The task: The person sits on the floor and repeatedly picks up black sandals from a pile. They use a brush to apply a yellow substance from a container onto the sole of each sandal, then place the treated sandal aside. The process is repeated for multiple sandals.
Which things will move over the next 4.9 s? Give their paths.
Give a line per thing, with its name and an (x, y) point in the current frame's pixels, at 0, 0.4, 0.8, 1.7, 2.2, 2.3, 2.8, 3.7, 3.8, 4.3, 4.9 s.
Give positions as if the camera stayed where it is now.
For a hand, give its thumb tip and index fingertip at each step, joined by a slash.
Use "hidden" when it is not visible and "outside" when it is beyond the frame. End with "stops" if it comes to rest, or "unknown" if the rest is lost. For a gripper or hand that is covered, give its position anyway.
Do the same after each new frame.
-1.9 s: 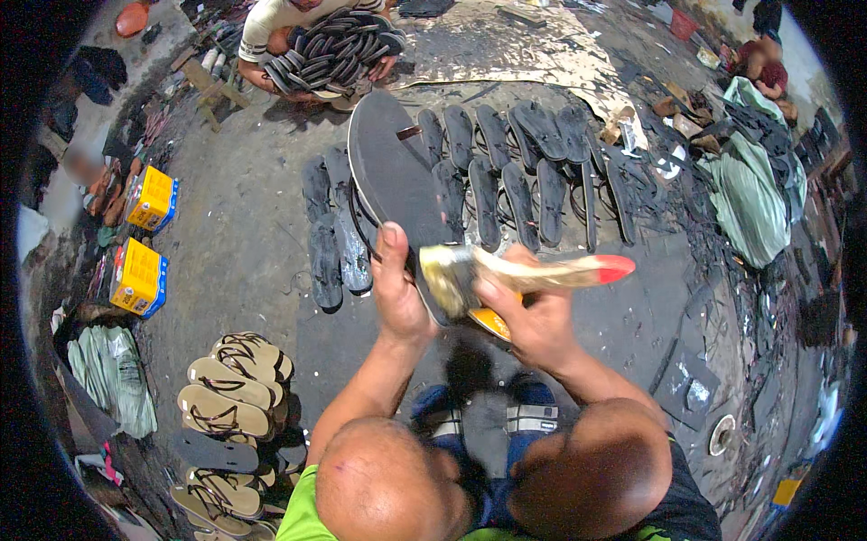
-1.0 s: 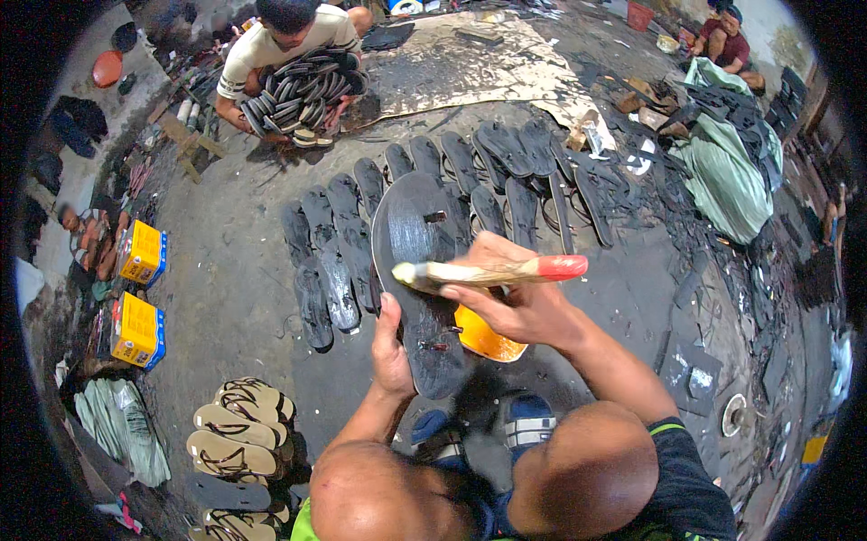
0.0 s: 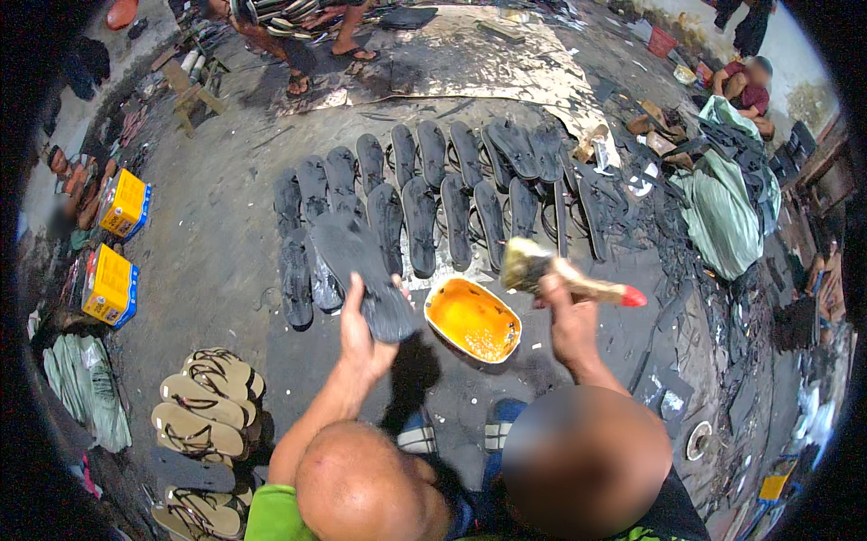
paintbrush with red-tipped handle: (569, 280) (603, 262) (589, 283) (528, 340) (526, 348) (522, 355) (538, 346) (496, 308) (483, 347) (567, 225) (592, 221)
black-soled flip-flop: (363, 275) (461, 152) (471, 149) stops
black-soled flip-flop: hidden hidden hidden (190, 452) (363, 396) (376, 393) (324, 313) (398, 231) (366, 242) (446, 265) (447, 276)
left hand: (342, 270)/(387, 270) (432, 141)/(473, 152) (458, 165)/(457, 182) (214, 448)/(198, 473) (393, 465)/(357, 444) (395, 454)/(365, 430) (332, 327)/(349, 311) (357, 244)/(411, 225) (349, 249)/(393, 226) (405, 301)/(438, 279) (399, 296)/(446, 274)
right hand: (540, 285)/(538, 269) (600, 258)/(593, 262) (573, 283)/(569, 283) (515, 351)/(519, 343) (510, 356)/(513, 347) (519, 359)/(523, 351) (532, 348)/(526, 347) (455, 329)/(457, 311) (455, 357)/(459, 345) (511, 221)/(515, 208) (525, 240)/(526, 226)

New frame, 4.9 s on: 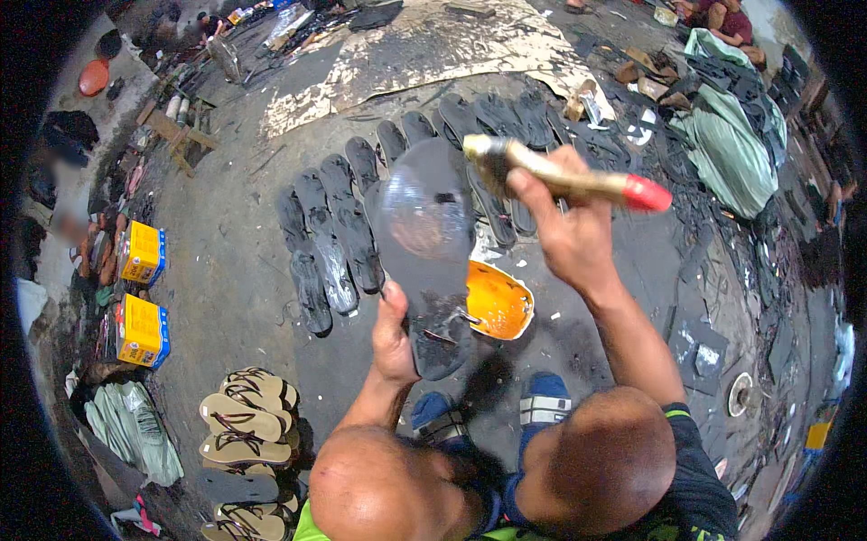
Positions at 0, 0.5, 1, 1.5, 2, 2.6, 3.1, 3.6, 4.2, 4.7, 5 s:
paintbrush with red-tipped handle: (562, 176) (480, 309) (591, 246) (511, 294) (541, 307) (541, 317) (540, 270) (499, 247) (502, 252) (515, 231) (505, 257)
black-soled flip-flop: (428, 257) (382, 239) (418, 170) (431, 141) stops
black-soled flip-flop: hidden hidden hidden hidden (231, 418) (374, 352) (327, 257) (387, 217) (380, 224) (421, 247) (443, 268)
black-soled flip-flop: hidden hidden hidden hidden hidden (348, 379) (357, 324) stops
left hand: (387, 282)/(435, 256) (346, 243)/(394, 221) (391, 166)/(426, 168) (394, 212)/(408, 217) (271, 409)/(238, 425) (405, 392)/(370, 365) (314, 268)/(341, 252) (365, 250)/(400, 224) (368, 269)/(393, 226) (409, 283)/(434, 260) (414, 284)/(454, 266)
right hand: (494, 208)/(495, 194) (448, 327)/(438, 305) (576, 246)/(576, 242) (506, 298)/(508, 275) (535, 311)/(539, 307) (530, 322)/(536, 316) (513, 281)/(512, 279) (473, 256)/(472, 243) (471, 268)/(475, 261) (474, 221)/(479, 213) (472, 262)/(459, 237)

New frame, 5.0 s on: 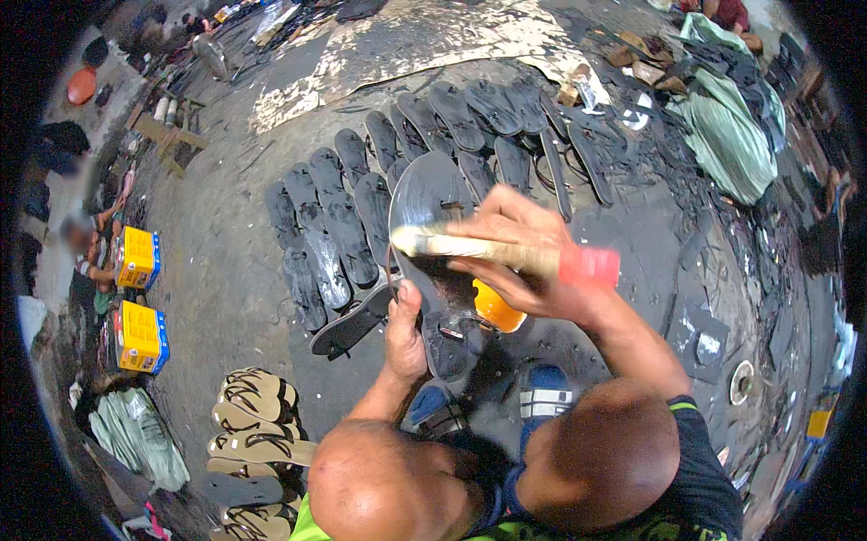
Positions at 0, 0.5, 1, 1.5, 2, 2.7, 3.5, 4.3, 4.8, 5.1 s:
paintbrush with red-tipped handle: (501, 253) (512, 245) (539, 277) (557, 247) (558, 265) (539, 316) (497, 241) (489, 288) (562, 223) (515, 199)
black-soled flip-flop: (436, 264) (422, 253) (376, 187) (393, 128) stops
black-soled flip-flop: (352, 322) (352, 322) (352, 322) (352, 301) (352, 281) (405, 310) (375, 215) (373, 218) (383, 225) (421, 241)
left hand: (407, 281)/(448, 260) (388, 273)/(436, 251) (353, 178)/(388, 177) (368, 153)/(386, 162) (362, 299)/(349, 281) (434, 356)/(400, 331) (342, 225)/(389, 207) (341, 242)/(387, 211) (385, 266)/(406, 243) (391, 271)/(443, 247)
right hand: (466, 258)/(451, 233) (475, 253)/(477, 241) (514, 287)/(514, 280) (533, 256)/(536, 250) (524, 277)/(526, 264) (539, 326)/(548, 319) (459, 256)/(457, 253) (453, 310)/(443, 289) (493, 224)/(495, 208) (470, 201)/(473, 190)

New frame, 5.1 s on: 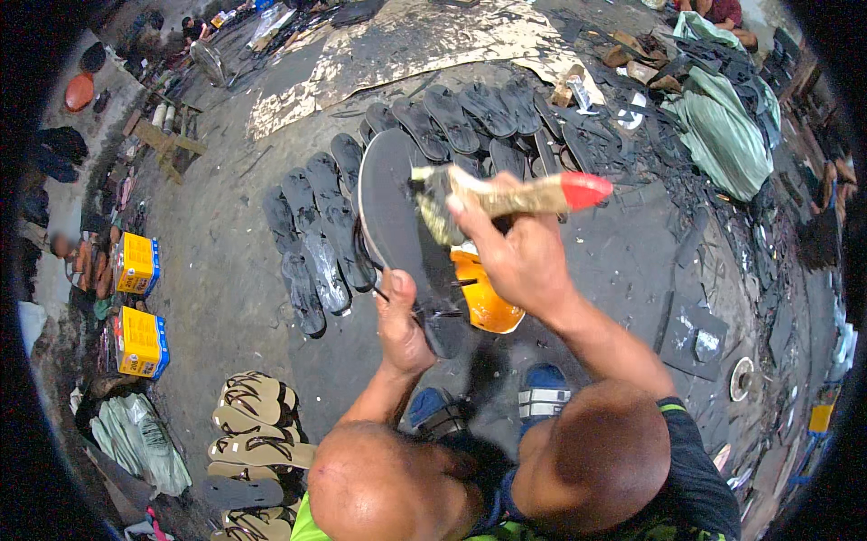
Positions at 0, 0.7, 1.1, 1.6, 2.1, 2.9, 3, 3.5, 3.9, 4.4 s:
paintbrush with red-tipped handle: (504, 200) (523, 209) (500, 218) (537, 281) (576, 238) (587, 232) (577, 227) (496, 289) (538, 284) (552, 309)
black-soled flip-flop: (413, 243) (419, 248) (425, 248) (349, 272) (356, 364) (350, 150) stops
tan flip-flop with black sole: hidden hidden hidden hidden (255, 405) (255, 405) (255, 405) (253, 394) (334, 359) (337, 333)
tan flip-flop with black sole: hidden hidden hidden hidden hidden (254, 387) (254, 387) (254, 381) (270, 392) (302, 411)
left hand: (384, 273)/(436, 249) (371, 262)/(429, 237) (366, 252)/(420, 226) (312, 273)/(358, 252) (334, 387)/(365, 375) (288, 348)/(259, 359) (305, 359)/(273, 363) (277, 389)/(247, 395) (364, 409)/(338, 380) (354, 347)/(339, 328)
right hand: (460, 203)/(463, 192) (485, 220)/(486, 209) (445, 259)/(442, 236) (499, 309)/(494, 288) (560, 239)/(556, 238) (574, 231)/(571, 231) (565, 228)/(563, 227) (491, 296)/(498, 283) (516, 293)/(516, 281) (543, 323)/(555, 315)

